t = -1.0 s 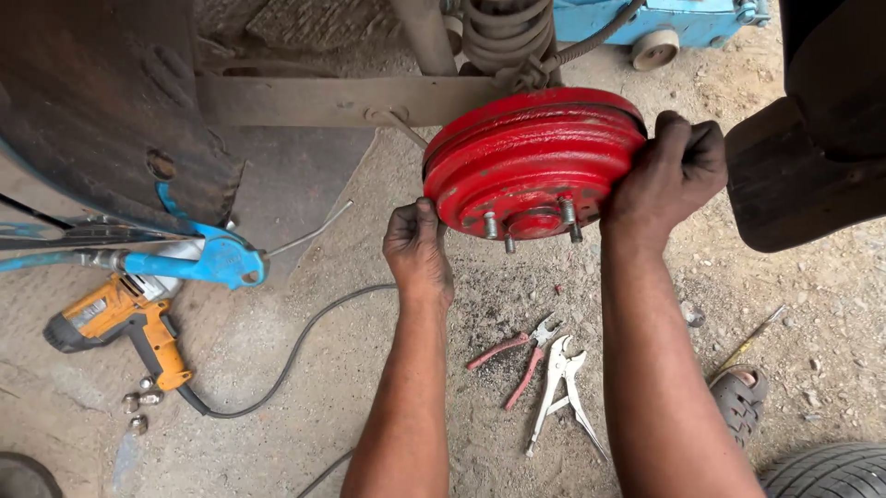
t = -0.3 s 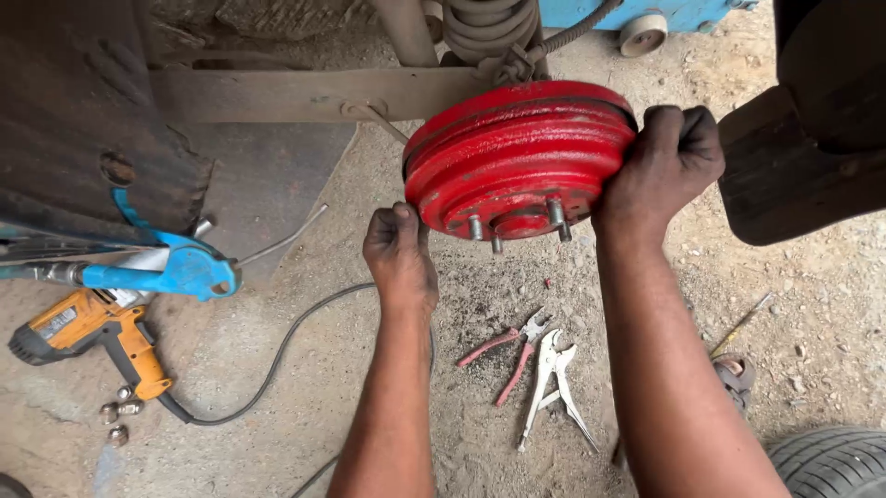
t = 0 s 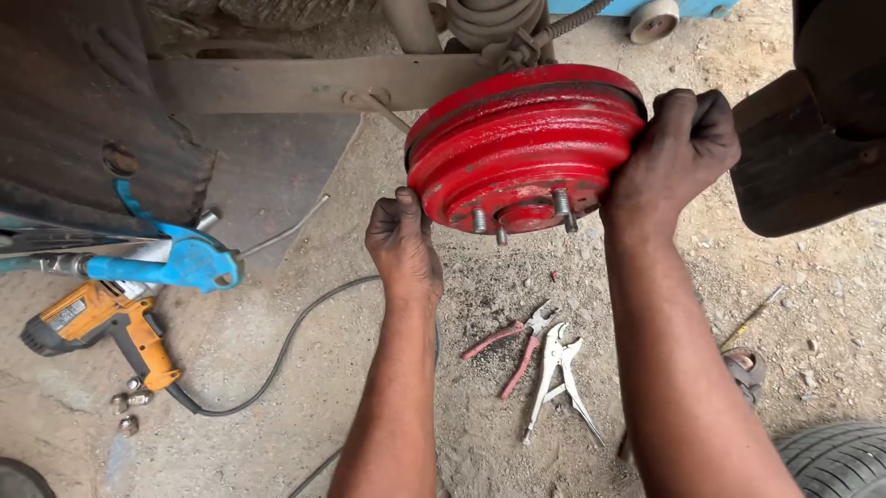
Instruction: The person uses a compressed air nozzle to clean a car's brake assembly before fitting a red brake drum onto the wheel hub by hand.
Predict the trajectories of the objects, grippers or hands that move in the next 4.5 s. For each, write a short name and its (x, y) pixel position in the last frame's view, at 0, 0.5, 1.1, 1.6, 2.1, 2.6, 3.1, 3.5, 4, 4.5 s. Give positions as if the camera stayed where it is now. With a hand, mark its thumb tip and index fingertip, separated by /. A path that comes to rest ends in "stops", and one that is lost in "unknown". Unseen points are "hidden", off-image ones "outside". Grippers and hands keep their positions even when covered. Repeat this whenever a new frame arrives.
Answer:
red brake drum: (526, 160) (511, 154) (514, 170) (509, 172) (516, 174) (502, 206) (517, 325) (537, 370) (525, 417) (531, 434)
left hand: (402, 190)/(408, 210) (396, 194)/(402, 212) (392, 204)/(398, 224) (388, 207)/(395, 225) (396, 202)/(406, 216) (384, 223)/(400, 220) (428, 295)/(431, 303) (473, 324)/(467, 328) (485, 403)/(477, 393) (497, 425)/(480, 415)
right hand: (675, 94)/(669, 136) (671, 97)/(666, 141) (661, 102)/(657, 144) (679, 88)/(661, 142) (676, 86)/(659, 140) (646, 156)/(641, 189) (625, 306)/(613, 313) (624, 378)/(611, 377) (584, 434)/(593, 447) (608, 397)/(625, 392)

